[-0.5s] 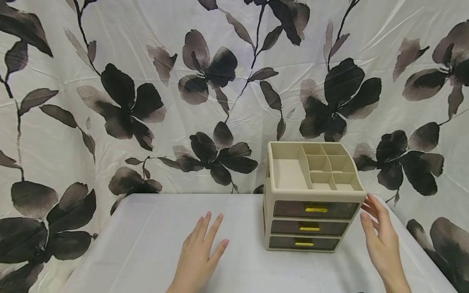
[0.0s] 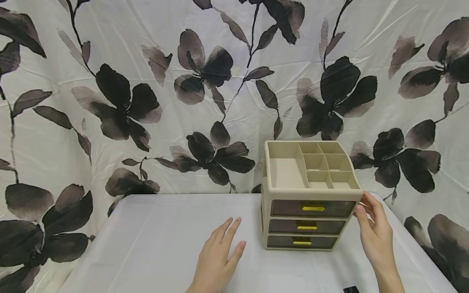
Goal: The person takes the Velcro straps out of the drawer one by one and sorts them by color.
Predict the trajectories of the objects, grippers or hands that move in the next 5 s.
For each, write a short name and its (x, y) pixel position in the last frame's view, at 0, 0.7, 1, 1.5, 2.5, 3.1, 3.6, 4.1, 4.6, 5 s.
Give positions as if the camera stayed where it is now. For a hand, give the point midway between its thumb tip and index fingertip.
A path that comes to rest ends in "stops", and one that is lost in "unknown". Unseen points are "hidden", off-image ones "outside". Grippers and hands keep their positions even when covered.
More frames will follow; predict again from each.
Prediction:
translucent drawer with gold handle: (313, 208) (313, 208) (313, 208) (313, 208) (313, 208) (312, 208) (313, 209) (315, 214) (318, 219) (321, 224)
left hand: (236, 228) (268, 230) (281, 224) (292, 216) (307, 206) (309, 206) (310, 208) (311, 215) (315, 226) (319, 236)

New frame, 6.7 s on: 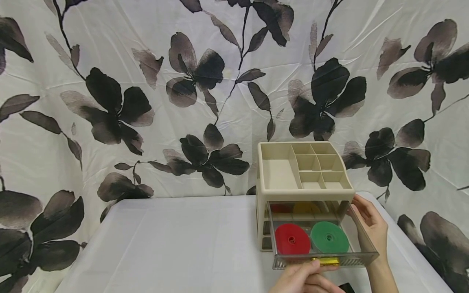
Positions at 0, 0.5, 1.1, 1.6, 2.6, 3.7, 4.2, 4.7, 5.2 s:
red Velcro strap roll: (292, 239) (292, 239) (292, 239) (292, 239) (292, 239) (296, 240) (297, 240) (298, 235) (298, 231)
left hand: (321, 263) (321, 270) (320, 260) (308, 227) (299, 239) (291, 244) (291, 243) (292, 237) (293, 233)

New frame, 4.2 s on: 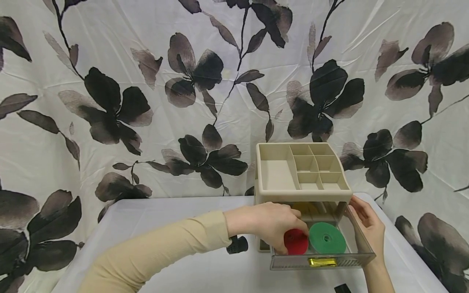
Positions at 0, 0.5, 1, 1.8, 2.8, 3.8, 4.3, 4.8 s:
red Velcro strap roll: (294, 240) (295, 236) (295, 232) (294, 220) (275, 217) (243, 218) (235, 213) (234, 213)
left hand: (289, 243) (290, 238) (291, 234) (290, 224) (272, 219) (242, 218) (234, 211) (231, 212)

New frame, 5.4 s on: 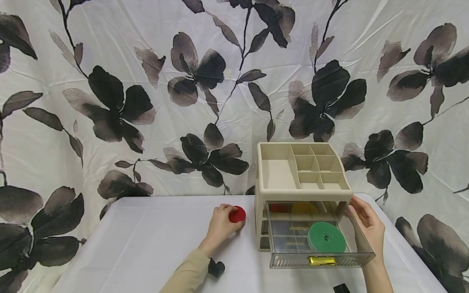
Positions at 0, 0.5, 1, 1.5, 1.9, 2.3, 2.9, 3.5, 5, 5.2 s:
left hand: (233, 215) (233, 217) (232, 218) (230, 221) (229, 222) (231, 221) (241, 215) (262, 208) (317, 217) (319, 226)

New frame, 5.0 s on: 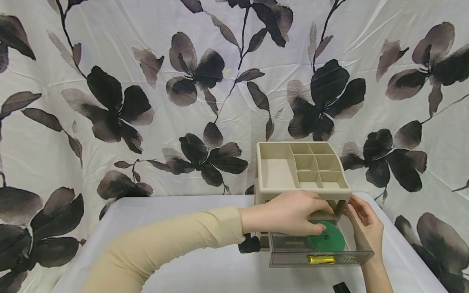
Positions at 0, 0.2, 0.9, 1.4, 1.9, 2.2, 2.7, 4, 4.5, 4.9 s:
green Velcro strap roll: (326, 237) (326, 237) (326, 237) (326, 240) (324, 238) (325, 229) (318, 220) (269, 212) (252, 221) (241, 230)
left hand: (319, 220) (321, 228) (324, 241) (323, 244) (320, 238) (322, 229) (314, 223) (266, 214) (250, 221) (240, 230)

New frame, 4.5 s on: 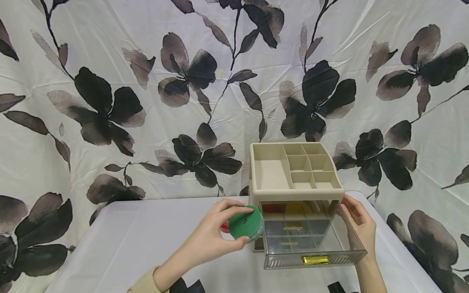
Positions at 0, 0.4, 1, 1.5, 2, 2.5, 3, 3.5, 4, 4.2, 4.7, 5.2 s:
green Velcro strap roll: (246, 224) (236, 233) (231, 242) (228, 245) stops
left hand: (244, 224) (234, 233) (230, 241) (227, 242) (225, 244) (225, 246) (226, 241) (239, 251) (257, 270) (260, 276) (286, 287) (306, 280)

